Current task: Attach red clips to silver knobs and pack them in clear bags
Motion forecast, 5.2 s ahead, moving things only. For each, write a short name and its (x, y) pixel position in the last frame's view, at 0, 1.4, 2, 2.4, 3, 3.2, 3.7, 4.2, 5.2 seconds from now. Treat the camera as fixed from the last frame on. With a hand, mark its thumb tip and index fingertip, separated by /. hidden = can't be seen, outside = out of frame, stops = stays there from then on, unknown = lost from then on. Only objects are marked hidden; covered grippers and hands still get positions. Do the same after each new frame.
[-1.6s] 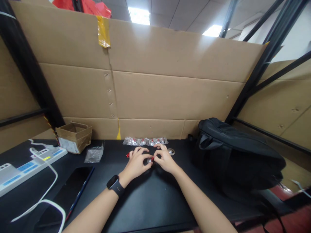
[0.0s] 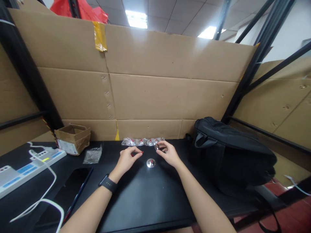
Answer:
silver knob: (151, 163) (151, 163) (151, 163) (151, 163) (151, 163) (151, 163) (151, 163) (150, 163) (146, 152)
silver knob: (157, 147) (145, 153) (147, 154) (146, 156) (147, 156) (147, 158) (155, 155) (157, 158) (148, 152)
red clip: (151, 162) (151, 162) (151, 162) (151, 162) (151, 162) (151, 162) (151, 162) (149, 162) (144, 151)
red clip: (142, 152) (144, 154) (145, 155) (145, 157) (149, 155) (150, 157) (157, 153) (159, 157) (151, 151)
left hand: (142, 153)/(141, 153) (145, 155)/(146, 155) (145, 155)/(146, 156) (145, 156)/(146, 158) (148, 159)/(149, 155) (148, 159)/(150, 156) (145, 157)/(148, 151) (150, 163)/(152, 163) (144, 150)/(145, 150)
right hand: (158, 151)/(157, 144) (145, 158)/(148, 153) (148, 155)/(147, 156) (150, 157)/(149, 159) (150, 157)/(149, 158) (153, 156)/(152, 158) (158, 153)/(159, 154) (159, 158)/(156, 156) (150, 151)/(150, 150)

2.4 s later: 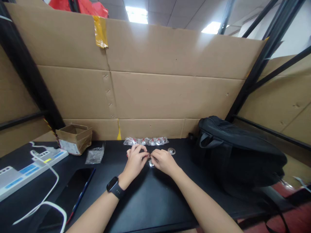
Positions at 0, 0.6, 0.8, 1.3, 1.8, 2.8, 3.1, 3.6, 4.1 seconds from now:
silver knob: (152, 164) (152, 164) (152, 164) (152, 164) (153, 164) (149, 152) (149, 153) (153, 151) (155, 150)
silver knob: (150, 156) (150, 157) (151, 158) (158, 155) (160, 159) (151, 152) (150, 153) (154, 151) (157, 150)
red clip: (154, 162) (154, 162) (154, 162) (154, 162) (152, 162) (146, 151) (148, 152) (150, 151) (153, 150)
red clip: (148, 157) (152, 155) (153, 157) (160, 153) (162, 157) (154, 151) (153, 152) (157, 152) (159, 151)
clear plastic bag: (95, 155) (95, 155) (95, 155) (95, 155) (95, 155) (95, 155) (95, 155) (100, 148) (95, 148)
left hand: (148, 156)/(149, 158) (151, 159)/(153, 155) (152, 160)/(153, 157) (148, 157)/(151, 151) (153, 163)/(155, 164) (147, 150)/(147, 150) (147, 151)/(148, 151) (109, 148)/(101, 142) (92, 145)/(88, 148)
right hand: (153, 157)/(152, 159) (154, 157)/(152, 158) (156, 157)/(156, 158) (161, 153)/(162, 154) (162, 158)/(159, 156) (153, 152)/(153, 150) (153, 152)/(151, 146) (153, 155)/(153, 147) (155, 154)/(155, 146)

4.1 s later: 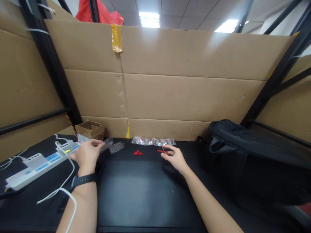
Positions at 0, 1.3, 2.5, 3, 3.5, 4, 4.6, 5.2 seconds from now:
silver knob: (162, 151) (172, 150) (176, 161) (174, 160) (175, 159) (176, 158) (176, 158) (168, 157)
silver knob: (164, 151) (173, 150) (176, 161) (175, 160) (176, 159) (177, 158) (177, 158) (169, 157)
red clip: (166, 152) (174, 150) hidden hidden hidden hidden hidden hidden
clear plastic bag: (106, 144) (159, 158) (159, 155) (157, 156) (159, 156) (159, 159) (159, 160) (157, 157)
left hand: (104, 141)/(101, 143) (151, 163)/(160, 165) (161, 170)/(162, 168) (156, 164)/(161, 160) (150, 166)/(163, 166) (155, 163)/(162, 164) (159, 173)/(160, 163) (160, 167)/(160, 162)
right hand: (162, 154)/(162, 147) (171, 154)/(170, 145) (174, 165)/(168, 161) (174, 165)/(168, 158) (174, 164)/(169, 158) (176, 164)/(170, 157) (176, 163)/(170, 157) (165, 163)/(166, 158)

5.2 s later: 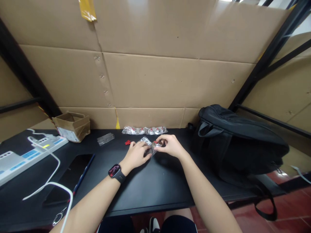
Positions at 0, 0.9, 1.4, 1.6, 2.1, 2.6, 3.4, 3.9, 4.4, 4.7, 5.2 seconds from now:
silver knob: (158, 144) (153, 149) (153, 147) hidden hidden hidden hidden hidden hidden hidden hidden
silver knob: (160, 144) (155, 149) (155, 147) hidden hidden hidden hidden hidden hidden hidden hidden
clear plastic bag: (148, 145) (147, 144) (146, 143) (146, 143) (149, 145) (151, 148) (151, 145) (152, 148) (149, 131) (149, 130) (157, 132)
left hand: (152, 154)/(151, 149) (152, 154)/(153, 148) (151, 155)/(153, 147) (150, 156)/(153, 145) (149, 158)/(153, 141) (148, 151)/(151, 148) (146, 146)/(149, 145) (149, 153)/(151, 145) (147, 152)/(148, 145) (148, 151)/(145, 144) (149, 149)/(151, 149)
right hand: (155, 150)/(157, 145) (154, 153)/(152, 149) (152, 151)/(153, 147) (150, 149)/(154, 146) (151, 146)/(154, 142) (159, 149)/(155, 147) (156, 143)/(154, 142) (155, 149)/(150, 144) (154, 130)/(152, 129) (149, 127)/(150, 124) (166, 138)/(163, 133)

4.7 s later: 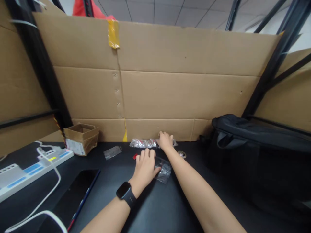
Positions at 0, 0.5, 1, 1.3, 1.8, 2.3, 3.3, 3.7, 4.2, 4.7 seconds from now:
silver knob: (181, 155) (181, 155) (183, 154) (184, 154) (179, 148) (176, 147) (162, 156) stops
red clip: hidden hidden hidden hidden (140, 158) (143, 150) (157, 155) stops
clear plastic bag: (160, 143) (173, 146) stops
clear plastic bag: (163, 171) (169, 168) (167, 166) stops
left hand: (160, 168)/(156, 159) (162, 165)/(163, 166) (158, 166)/(165, 164) (162, 173)/(164, 167) (141, 159)/(142, 157) (144, 151)/(145, 153) (160, 156)/(161, 157) stops
right hand: (159, 140)/(160, 137) (179, 153)/(175, 148) (183, 160)/(179, 153) (183, 159)/(180, 152) (180, 154)/(179, 146) (177, 154)/(176, 145) (163, 164)/(164, 152) (163, 164)/(164, 152) (163, 162)/(164, 152) (165, 157)/(164, 157)

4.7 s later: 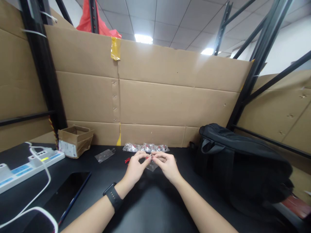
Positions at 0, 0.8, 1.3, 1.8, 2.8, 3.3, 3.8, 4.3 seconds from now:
silver knob: (152, 157) (147, 165) (141, 160) (140, 161) hidden hidden hidden hidden
silver knob: (174, 161) (174, 161) (171, 159) (173, 159) (152, 158) (150, 159) (151, 157) (151, 162)
red clip: (149, 158) (152, 165) (142, 159) (141, 159) hidden hidden hidden hidden
red clip: hidden hidden hidden (133, 164) (149, 156) (148, 160) (149, 157) (153, 162)
left hand: (151, 158)/(152, 158) (152, 169)/(154, 168) (141, 155)/(142, 156) (130, 164)/(132, 164) (150, 158)/(152, 159) (148, 159)/(151, 159) (149, 157)/(150, 157) (147, 155)/(151, 150)
right hand: (154, 160)/(153, 159) (155, 164)/(154, 164) (171, 163)/(169, 157) (172, 162)/(169, 157) (153, 164)/(154, 155) (151, 164)/(153, 157) (154, 158)/(151, 156) (154, 161)/(152, 162)

